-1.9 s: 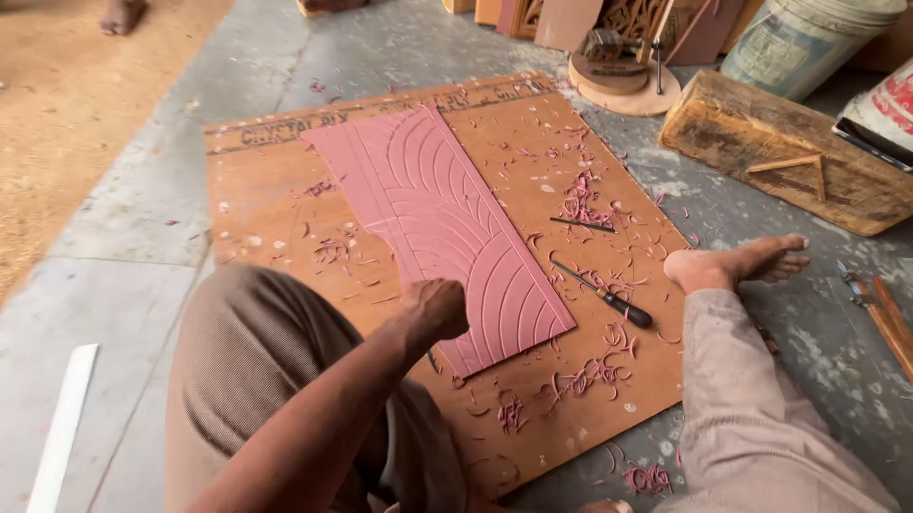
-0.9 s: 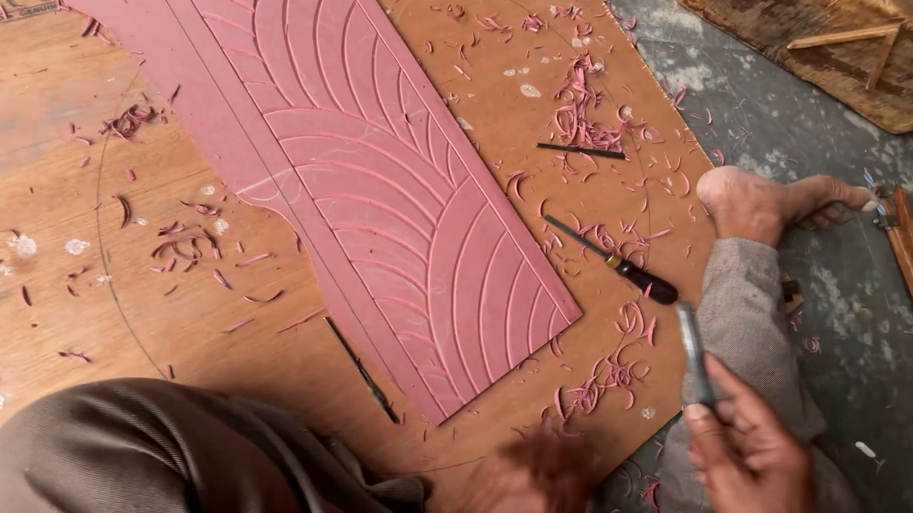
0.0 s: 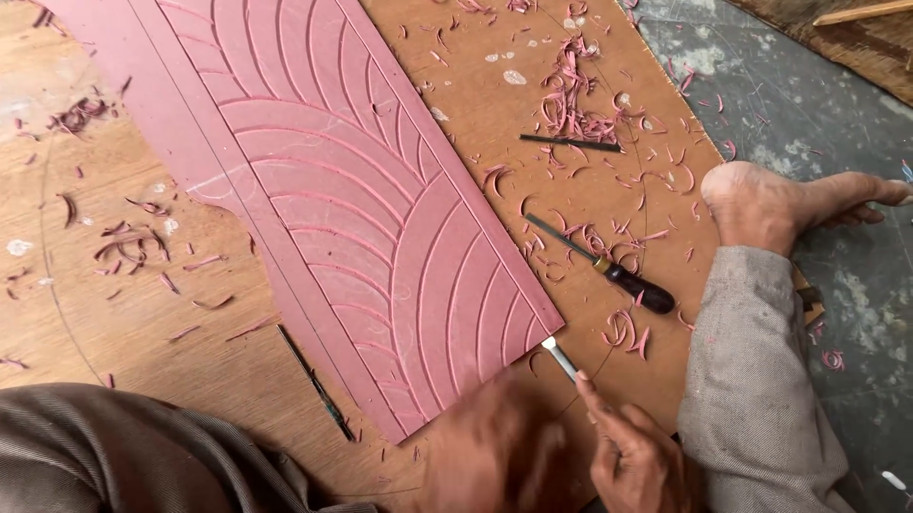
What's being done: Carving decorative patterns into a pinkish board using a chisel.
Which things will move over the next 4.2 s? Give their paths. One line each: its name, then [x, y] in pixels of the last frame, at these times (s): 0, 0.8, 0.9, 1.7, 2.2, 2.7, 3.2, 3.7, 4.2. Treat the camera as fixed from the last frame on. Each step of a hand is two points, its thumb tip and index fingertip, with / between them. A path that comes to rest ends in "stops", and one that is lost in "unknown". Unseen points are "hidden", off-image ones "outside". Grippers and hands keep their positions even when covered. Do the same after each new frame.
long steel chisel with dark rounded handle: [602, 403] [602, 427] [603, 427] [604, 424] [603, 420] [603, 421] [603, 416] [605, 410] [607, 405]
left hand: [554, 445]/[506, 370] [553, 370]/[442, 283] [555, 370]/[443, 283] [554, 364]/[441, 282] [552, 357]/[442, 282] [552, 362]/[442, 281] [547, 353]/[439, 278] [545, 348]/[437, 276] [542, 340]/[435, 276]
right hand: [604, 423]/[587, 371] [598, 444]/[564, 385] [598, 444]/[564, 384] [593, 438]/[561, 378] [590, 432]/[562, 369] [591, 434]/[563, 381] [586, 425]/[561, 370] [588, 409]/[565, 367] [582, 395]/[561, 361]

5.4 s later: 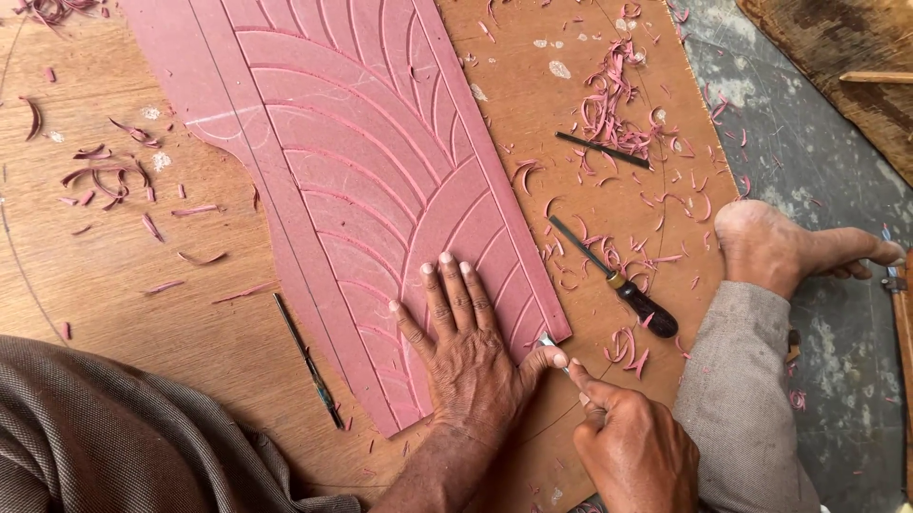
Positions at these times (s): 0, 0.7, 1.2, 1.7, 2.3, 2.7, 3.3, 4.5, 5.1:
long steel chisel with dark rounded handle: [619, 420] [622, 414] [623, 414] [647, 403] [672, 377] [634, 434] [662, 424] [614, 493] [610, 492]
left hand: [570, 347]/[463, 267] [564, 338]/[459, 265] [568, 343]/[458, 265] [566, 334]/[455, 263] [552, 438]/[497, 326] [565, 486]/[538, 469] [592, 358]/[484, 268] [580, 430]/[462, 307] [584, 433]/[465, 306]
right hand: [586, 407]/[573, 373] [598, 396]/[580, 366] [589, 403]/[574, 371] [604, 382]/[584, 356] [647, 366]/[641, 323] [613, 422]/[608, 381] [628, 415]/[599, 378] [591, 482]/[572, 417] [592, 486]/[568, 417]

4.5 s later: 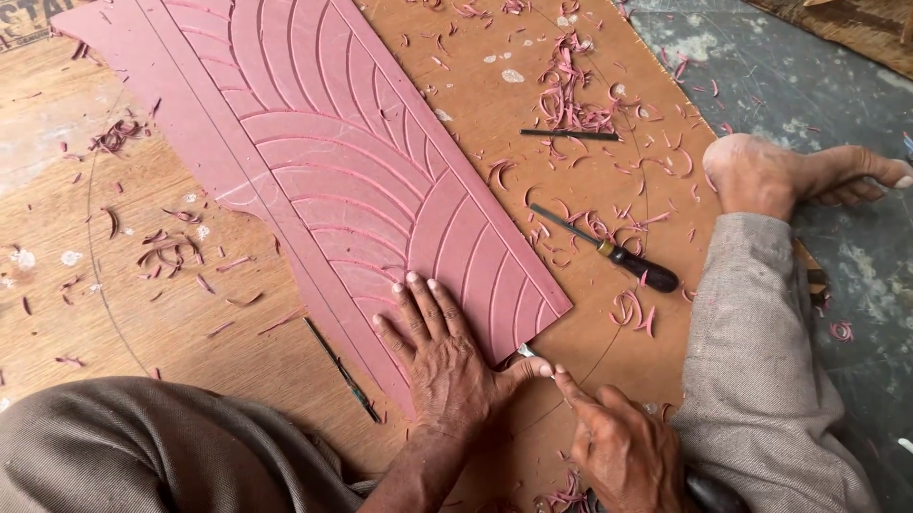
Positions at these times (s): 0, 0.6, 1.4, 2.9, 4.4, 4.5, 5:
long steel chisel with dark rounded handle: [613, 426] [613, 428] [615, 420] [627, 331] [618, 409] [619, 408] [617, 398]
left hand: [551, 366]/[425, 283] [554, 367]/[425, 281] [551, 363]/[424, 280] [543, 450]/[461, 366] [539, 347]/[422, 275] [538, 344]/[420, 275] [533, 336]/[422, 272]
right hand: [592, 421]/[561, 365] [596, 426]/[561, 369] [598, 418]/[562, 363] [574, 337]/[546, 335] [575, 398]/[549, 343] [575, 395]/[554, 342] [570, 376]/[558, 358]

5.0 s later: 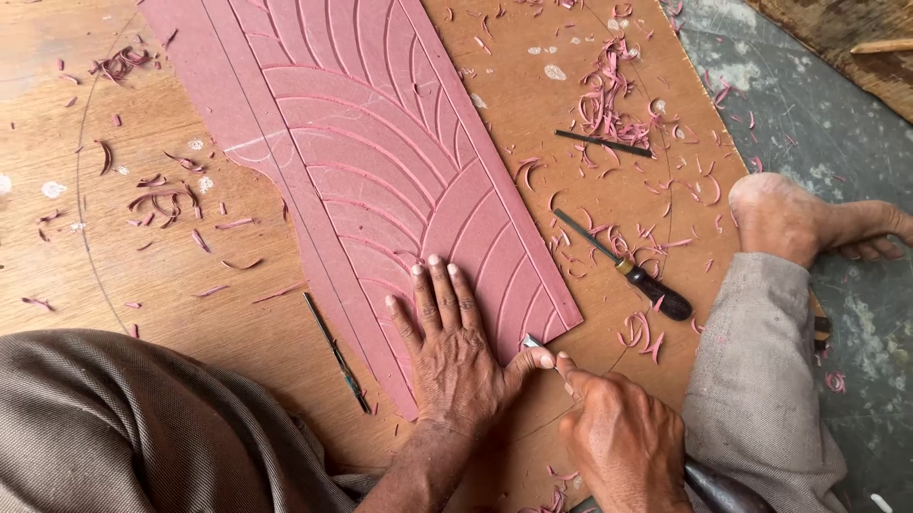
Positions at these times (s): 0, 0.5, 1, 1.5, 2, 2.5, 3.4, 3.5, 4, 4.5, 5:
long steel chisel with dark rounded handle: [631, 427] [643, 418] [665, 372] [622, 409] [615, 439] [625, 445] [652, 439] [653, 437] [664, 420] [648, 436] [650, 437]
left hand: [556, 352]/[447, 267] [557, 342]/[445, 268] [564, 361]/[441, 265] [522, 306]/[460, 232] [584, 354]/[481, 243] [585, 356]/[486, 250] [590, 347]/[485, 248] [591, 346]/[486, 247] [589, 331]/[479, 245] [591, 345]/[482, 247] [591, 342]/[483, 246]
right hand: [585, 398]/[572, 375] [584, 382]/[571, 361] [598, 352]/[575, 333] [609, 410]/[609, 370] [591, 429]/[581, 358] [593, 439]/[588, 373] [601, 416]/[599, 354] [599, 414]/[598, 354] [600, 380]/[601, 353] [599, 415]/[598, 352] [595, 419]/[597, 352]

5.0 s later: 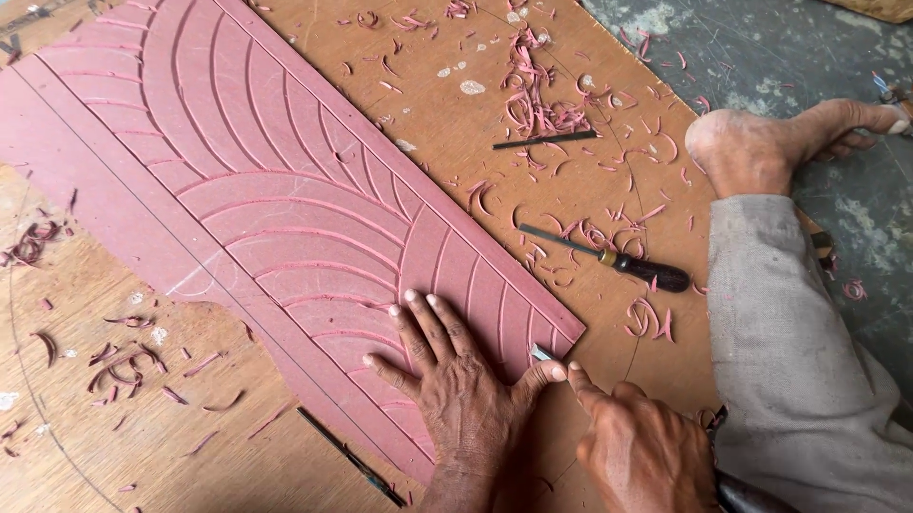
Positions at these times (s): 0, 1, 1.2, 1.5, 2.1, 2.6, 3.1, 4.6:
long steel chisel with dark rounded handle: [653, 435] [651, 429] [651, 430] [649, 426] [651, 426] [648, 417] [651, 420] [665, 333]
left hand: [562, 360]/[424, 299] [560, 356]/[422, 299] [559, 355]/[423, 298] [557, 349]/[422, 298] [558, 351]/[420, 297] [554, 341]/[415, 296] [556, 346]/[414, 295] [567, 354]/[412, 300]
right hand: [595, 433]/[576, 361] [593, 418]/[579, 364] [596, 412]/[576, 361] [590, 412]/[577, 357] [597, 416]/[579, 358] [589, 399]/[574, 351] [588, 410]/[575, 350] [580, 341]/[564, 323]

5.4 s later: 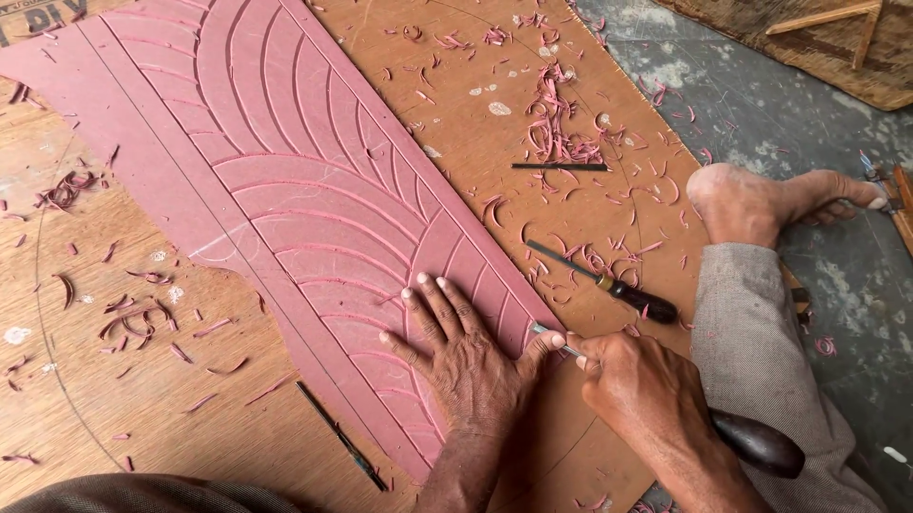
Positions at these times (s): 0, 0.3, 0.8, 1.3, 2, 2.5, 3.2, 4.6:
long steel chisel with dark rounded handle: [659, 393] [665, 372] [690, 345] [602, 431] [594, 447] [591, 454] [594, 509] outside
left hand: [561, 333]/[437, 278] [561, 327]/[436, 282] [572, 404]/[539, 343] [568, 382]/[549, 386] [572, 354]/[542, 377] [567, 362]/[544, 387] [567, 433]/[556, 469] unknown
right hand: [592, 366]/[582, 351] [592, 350]/[575, 336] [651, 310]/[647, 280] [588, 398]/[584, 364] [566, 404]/[562, 367] [567, 414]/[559, 377] [574, 490]/[561, 451] outside/[609, 474]

